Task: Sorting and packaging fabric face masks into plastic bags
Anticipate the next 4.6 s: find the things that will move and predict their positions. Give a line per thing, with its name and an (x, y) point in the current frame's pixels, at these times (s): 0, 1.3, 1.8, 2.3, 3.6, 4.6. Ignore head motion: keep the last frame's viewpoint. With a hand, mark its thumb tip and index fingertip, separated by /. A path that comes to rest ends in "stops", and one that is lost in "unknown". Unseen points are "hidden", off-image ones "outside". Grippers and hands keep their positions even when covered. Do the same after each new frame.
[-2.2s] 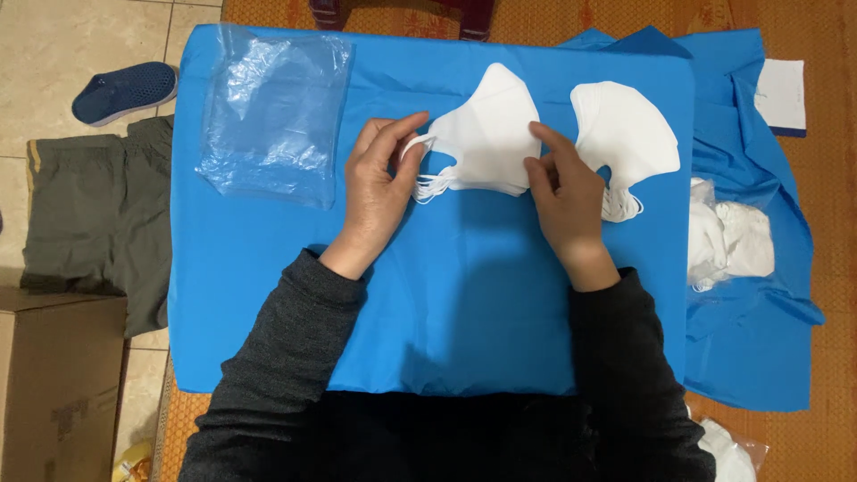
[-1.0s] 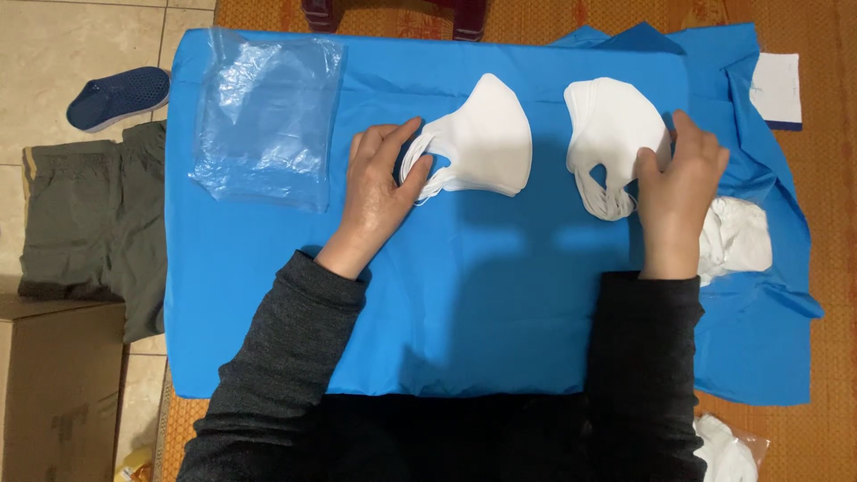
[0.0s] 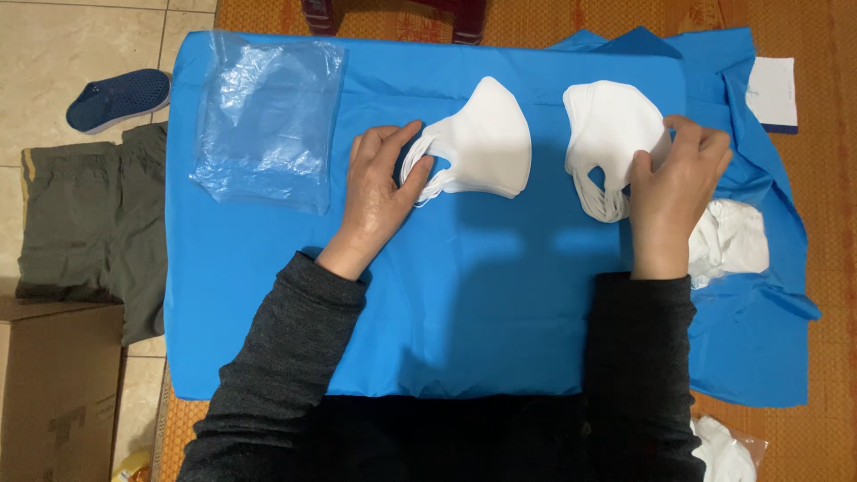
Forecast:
white fabric face mask: (619, 131) (498, 129) (486, 134) stops
left hand: (428, 160)/(418, 123) (427, 153)/(405, 98) (434, 160)/(424, 120) (415, 160)/(426, 130) (432, 162)/(424, 131) (441, 168)/(421, 124)
right hand: (652, 159)/(669, 123) (548, 152)/(561, 122) (532, 153)/(523, 128) (529, 158)/(514, 142) (662, 152)/(669, 133) (656, 147)/(657, 140)

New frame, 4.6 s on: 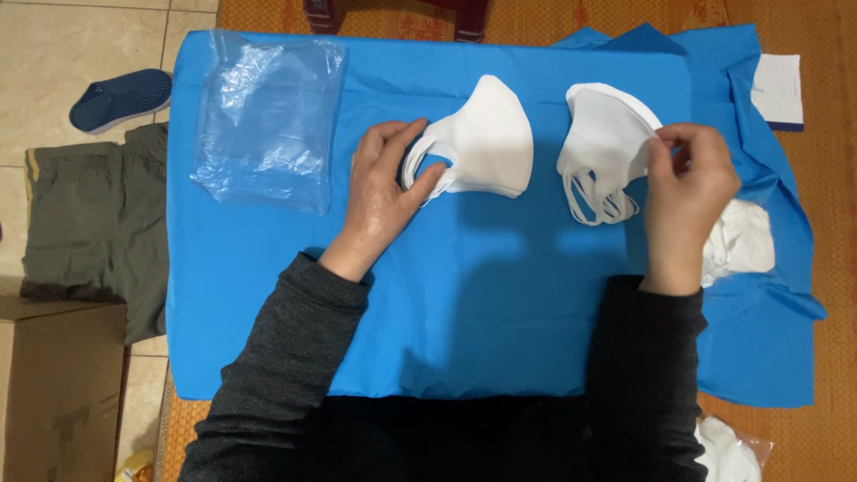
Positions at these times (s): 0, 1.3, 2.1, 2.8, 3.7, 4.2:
white fabric face mask: (609, 138) (483, 136) (488, 127) (488, 127) hidden hidden
white fabric face mask: hidden (617, 130) (613, 129) (530, 160) (488, 135) (487, 130)
left hand: (442, 167)/(422, 122) (419, 162)/(419, 126) (431, 159)/(417, 122) (478, 227)/(456, 127) (425, 163)/(425, 126) (428, 156)/(413, 115)
right hand: (659, 145)/(660, 138) (528, 153)/(516, 141) (637, 154)/(664, 119) (585, 161)/(589, 150) (530, 151)/(518, 132) (639, 134)/(649, 106)

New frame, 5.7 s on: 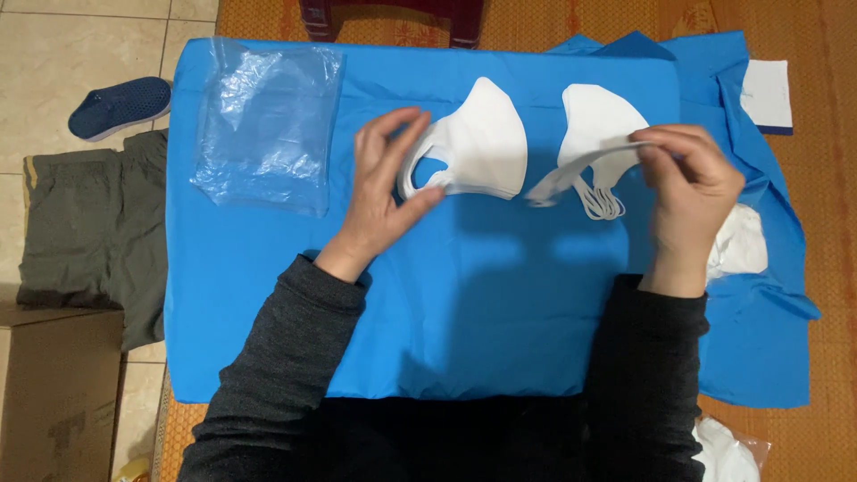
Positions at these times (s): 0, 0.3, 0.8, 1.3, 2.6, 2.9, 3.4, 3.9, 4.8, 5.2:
white fabric face mask: (596, 157) (519, 151) (484, 135) (483, 132) (483, 132) (483, 132) hidden hidden hidden hidden
white fabric face mask: (601, 120) (601, 120) (601, 120) (601, 120) (590, 143) (528, 159) (489, 130) stops
left hand: (441, 190)/(426, 120) (464, 215)/(442, 126) (418, 160)/(417, 122) (432, 162)/(414, 119) (437, 173)/(425, 123) (450, 209)/(432, 122) (419, 158)/(420, 122) (416, 169)/(420, 127) (424, 160)/(410, 119) (424, 161)/(411, 120)
right hand: (641, 142)/(636, 137) (571, 151)/(572, 141) (532, 149)/(530, 120) (609, 133)/(618, 108) (636, 140)/(646, 138) (581, 161)/(595, 153) (533, 148)/(534, 122) (523, 154)/(508, 133) (613, 149)/(662, 107) (613, 149)/(638, 121)

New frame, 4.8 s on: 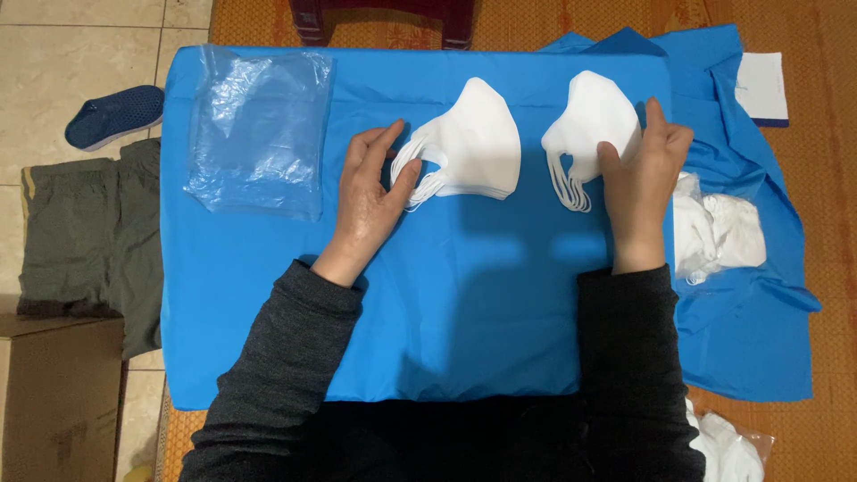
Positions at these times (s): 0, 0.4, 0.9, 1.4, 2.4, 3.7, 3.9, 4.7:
white fabric face mask: (593, 126) (589, 126) (593, 126) (525, 163) (470, 136) stops
left hand: (416, 162)/(401, 121) (416, 163)/(402, 122) (420, 168)/(402, 124) (445, 220)/(432, 129) (413, 168)/(411, 125) (416, 155)/(403, 122) (416, 155)/(403, 122) (414, 163)/(406, 125)
right hand: (606, 146)/(653, 103) (605, 146)/(629, 118) (642, 138)/(644, 130) (587, 157)/(603, 148) (515, 155)/(503, 129) (611, 151)/(647, 108) (611, 149)/(648, 108) (626, 140)/(639, 134)

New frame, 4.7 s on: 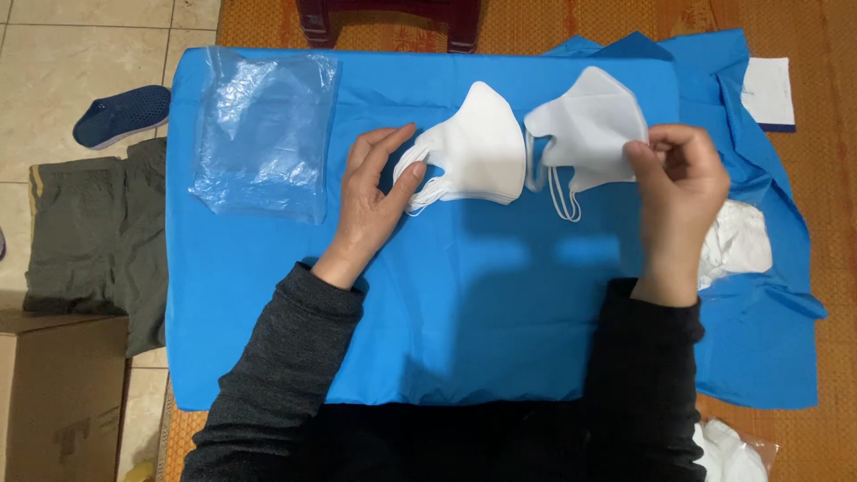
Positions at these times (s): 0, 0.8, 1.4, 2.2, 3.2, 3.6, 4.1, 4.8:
white fabric face mask: (592, 129) (500, 132) (479, 140) (479, 136) (479, 136) (479, 136) hidden hidden
white fabric face mask: hidden (601, 134) (601, 134) (601, 134) (596, 126) (536, 160) (496, 131) (502, 121)
left hand: (419, 165)/(412, 128) (415, 162)/(404, 119) (415, 170)/(414, 132) (421, 164)/(411, 132) (422, 165)/(413, 132) (453, 221)/(431, 127) (410, 159)/(398, 114) (416, 160)/(397, 112)
right hand: (633, 145)/(646, 139) (538, 152)/(553, 122) (525, 154)/(515, 136) (629, 152)/(662, 116) (643, 143)/(642, 132) (591, 163)/(589, 158) (546, 147)/(558, 114) (548, 148)/(560, 115)

